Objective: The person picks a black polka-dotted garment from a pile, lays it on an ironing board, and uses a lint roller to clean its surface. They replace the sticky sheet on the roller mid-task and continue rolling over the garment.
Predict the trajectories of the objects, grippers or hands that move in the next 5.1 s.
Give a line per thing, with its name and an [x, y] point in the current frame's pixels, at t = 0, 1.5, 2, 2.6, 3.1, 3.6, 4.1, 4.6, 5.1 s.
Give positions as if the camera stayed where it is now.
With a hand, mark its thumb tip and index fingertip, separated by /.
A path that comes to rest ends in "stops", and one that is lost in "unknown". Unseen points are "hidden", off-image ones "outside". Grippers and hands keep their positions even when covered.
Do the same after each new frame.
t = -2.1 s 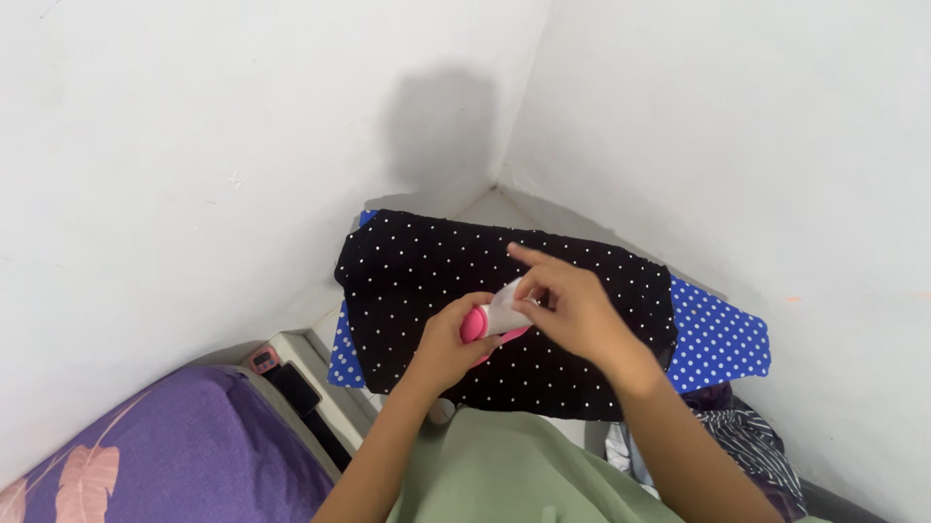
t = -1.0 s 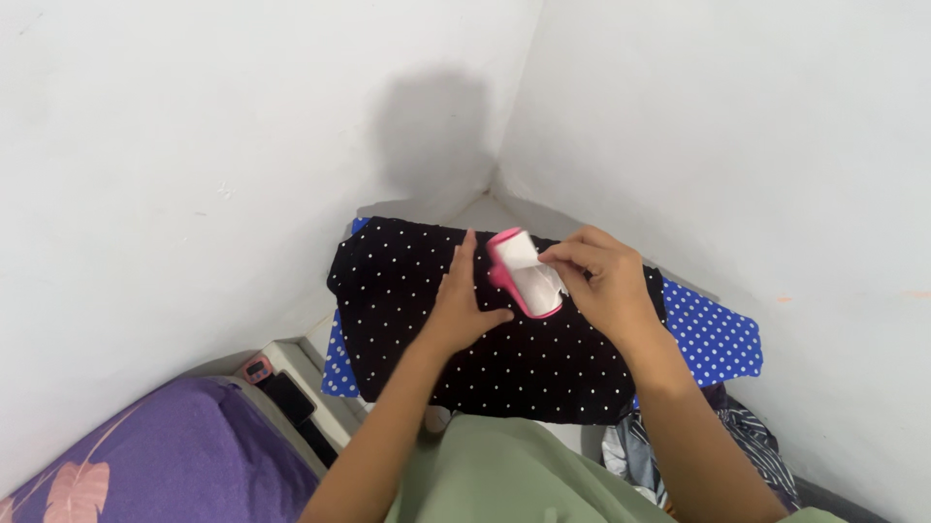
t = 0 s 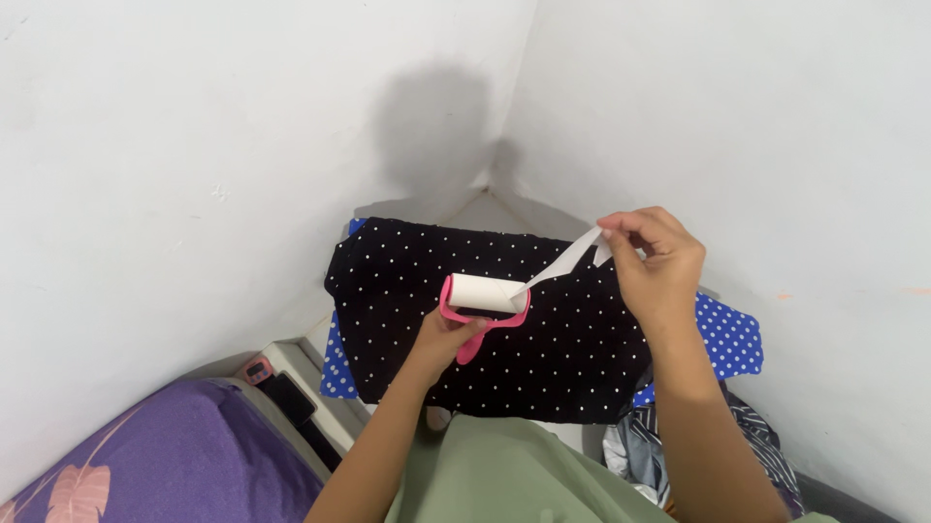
pink lint roller: [484, 304] [470, 349] stops
white sticky lint sheet: [567, 260] [498, 297] [490, 303] [493, 297] [486, 295] [497, 299] [470, 303] [477, 307] [516, 291]
left hand: [484, 322]/[480, 305] [489, 323]/[505, 313] [491, 322]/[495, 297] [483, 295]/[490, 284] [483, 290]/[492, 281] [497, 300]/[504, 285] [471, 303]/[475, 297] [483, 310]/[480, 299] [518, 294]/[514, 288]
right hand: [609, 228]/[606, 220] [536, 302]/[519, 287] [485, 322]/[485, 288] [508, 323]/[491, 305] [501, 305]/[493, 291] [504, 288]/[502, 282] [483, 314]/[472, 294] [486, 300]/[477, 294] [524, 289]/[516, 284]

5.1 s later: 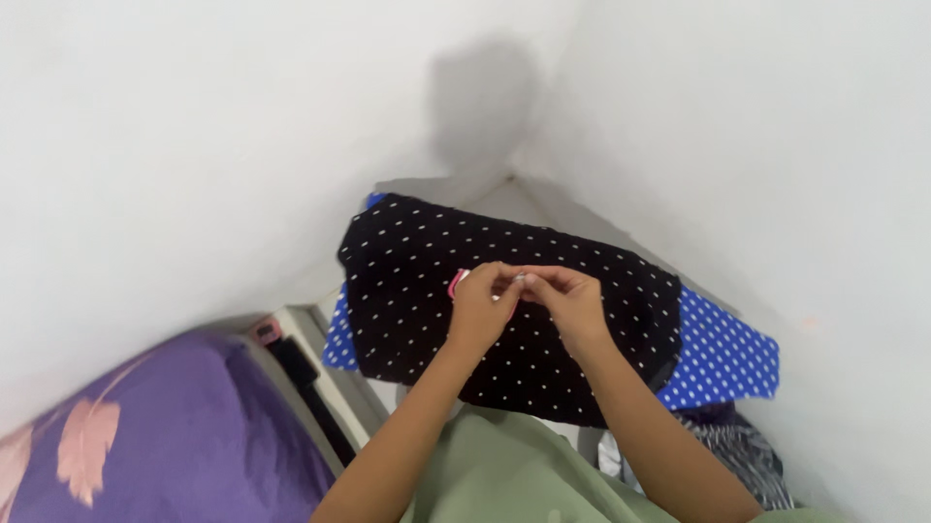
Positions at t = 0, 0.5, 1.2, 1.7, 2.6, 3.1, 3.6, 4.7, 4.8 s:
pink lint roller: [460, 285] [460, 285] [460, 285] [479, 310] [431, 303] [385, 348] [394, 351] [448, 353] [417, 352]
white sticky lint sheet: [521, 279] [561, 310] [595, 326] [749, 350] stops
left hand: [522, 282]/[520, 276] [556, 317]/[554, 289] [499, 328]/[506, 295] [357, 315]/[329, 316] [386, 348]/[384, 354] [383, 371]/[364, 370] [383, 374]/[378, 368] [381, 375]/[372, 378] [382, 373]/[373, 376]
right hand: [529, 278]/[522, 272] [567, 300]/[566, 290] [571, 319]/[596, 312] [450, 343]/[474, 349] [473, 334]/[473, 310] [441, 356]/[429, 334] [446, 359]/[436, 336] [494, 360]/[482, 337] [470, 360]/[458, 339]

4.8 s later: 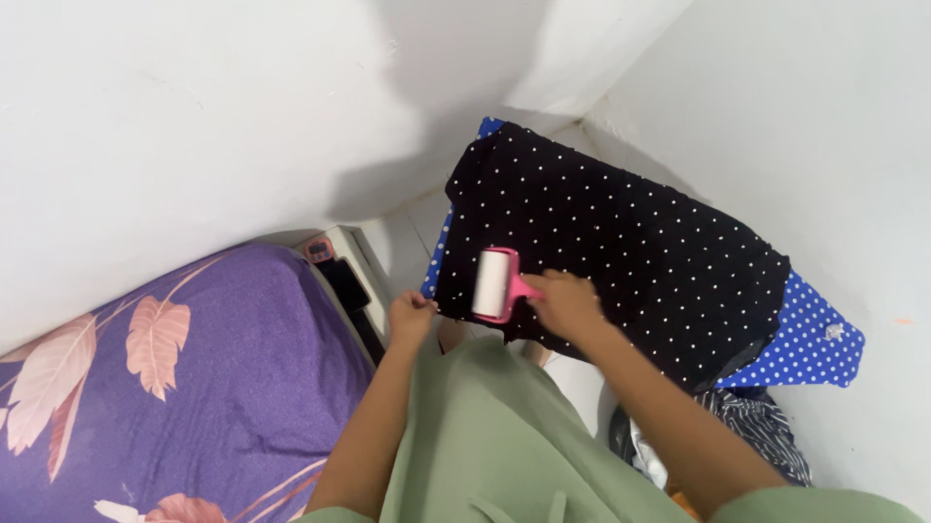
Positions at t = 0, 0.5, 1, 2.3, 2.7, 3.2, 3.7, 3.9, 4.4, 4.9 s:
pink lint roller: [499, 285] [550, 301] [504, 297] [602, 340] [710, 367] [707, 291] [508, 228] [465, 212] [537, 228] [525, 222]
left hand: [434, 303]/[425, 305] [424, 301]/[432, 298] [472, 301]/[463, 261] [533, 329]/[556, 284] [533, 333]/[547, 283] [516, 294]/[508, 245] [450, 282]/[422, 232] [444, 280]/[408, 234] stops
right hand: [535, 302]/[524, 279] [578, 318]/[568, 294] [540, 318]/[531, 296] [628, 367]/[621, 340] [724, 392]/[716, 366] [718, 325]/[723, 295] [535, 249]/[533, 228] [497, 233]/[494, 215] [565, 251]/[561, 229] [557, 245]/[553, 226]

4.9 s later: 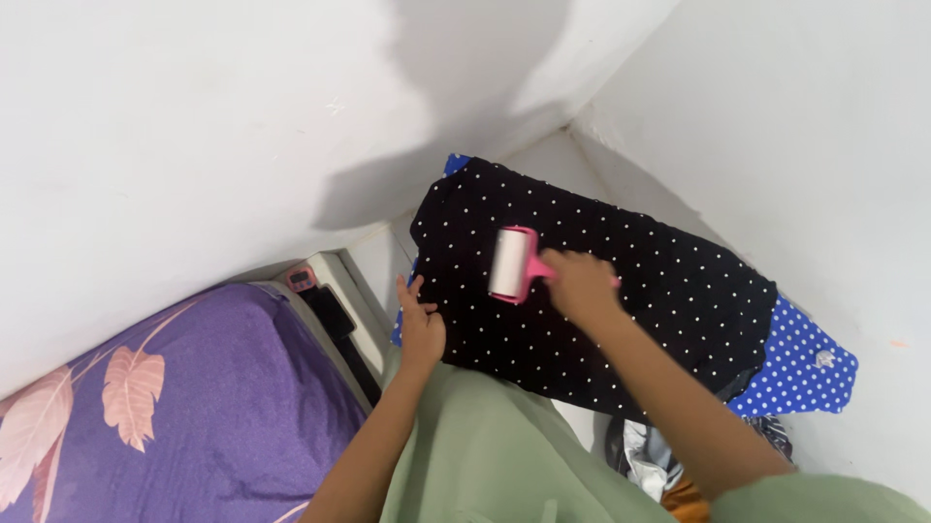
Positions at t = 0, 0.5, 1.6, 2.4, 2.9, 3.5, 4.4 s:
pink lint roller: [516, 264] [484, 229] [495, 234] [579, 254] [631, 269] [733, 307] [665, 280]
left hand: [432, 318]/[397, 276] [440, 286]/[394, 255] [442, 276]/[409, 261] [524, 301]/[504, 245] [586, 319]/[583, 262] [595, 326]/[590, 269] [577, 324]/[569, 268]
right hand: [550, 282]/[546, 263] [513, 243]/[512, 222] [525, 251]/[520, 230] [609, 272]/[603, 249] [662, 292]/[657, 270] [759, 327]/[753, 304] [694, 300]/[697, 279]

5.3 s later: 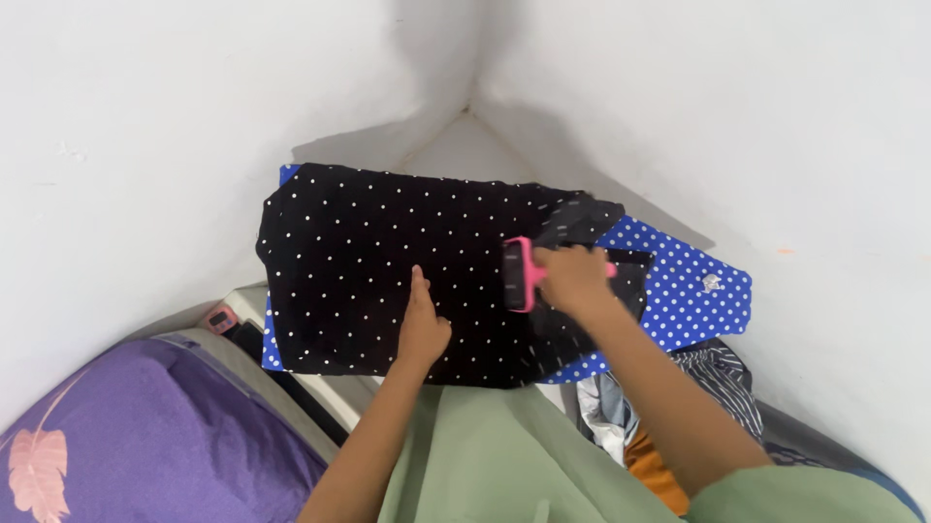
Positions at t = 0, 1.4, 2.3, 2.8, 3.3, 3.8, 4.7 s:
pink lint roller: [521, 275] [467, 224] [535, 275] [652, 373] [728, 243] [824, 241] [658, 307]
black polka-dotted garment: [448, 279] [453, 281] [453, 281] [463, 279] [480, 250] [508, 215] [468, 268]
left hand: [435, 322]/[412, 266] [423, 317]/[404, 272] [385, 325]/[375, 294] [329, 338]/[312, 344] [330, 203]/[321, 211] [293, 216]/[297, 217] [332, 307]/[335, 315]
right hand: [546, 286]/[540, 263] [499, 256]/[505, 232] [538, 319]/[546, 308] [618, 391]/[623, 394] [685, 277]/[686, 274] [743, 279]/[752, 276] [625, 339]/[626, 340]

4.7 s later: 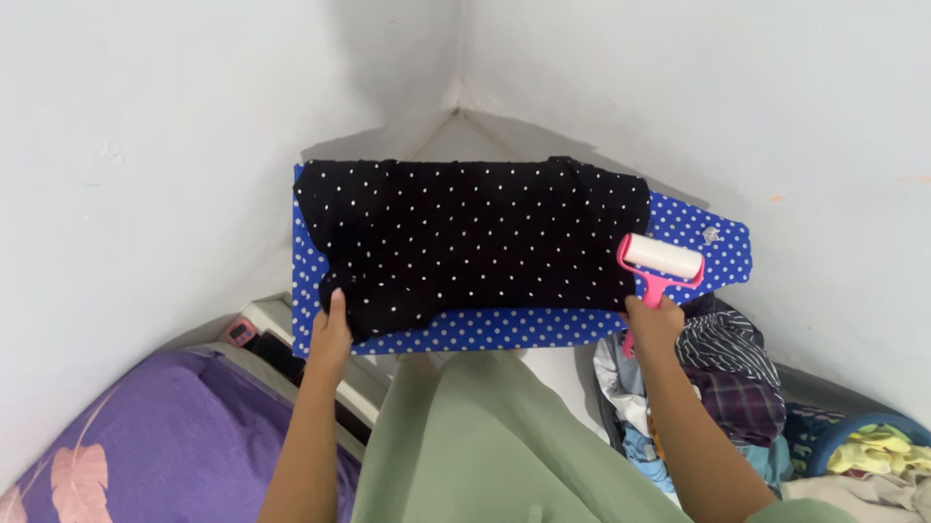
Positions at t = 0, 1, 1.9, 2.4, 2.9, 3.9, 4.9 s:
pink lint roller: [660, 264] [667, 292] [376, 285] [424, 284] [645, 286] [616, 256] [697, 263]
left hand: [346, 293]/[348, 304] [354, 325]/[342, 350] [334, 333]/[322, 326] [330, 337]/[337, 328] [334, 337]/[325, 323] [442, 288]/[388, 253] [524, 316]/[515, 248]
right hand: [632, 299]/[634, 301] [645, 323]/[656, 327] [404, 293]/[399, 275] [453, 295]/[449, 279] [666, 293]/[658, 277] [641, 268]/[633, 247] [715, 293]/[723, 274]

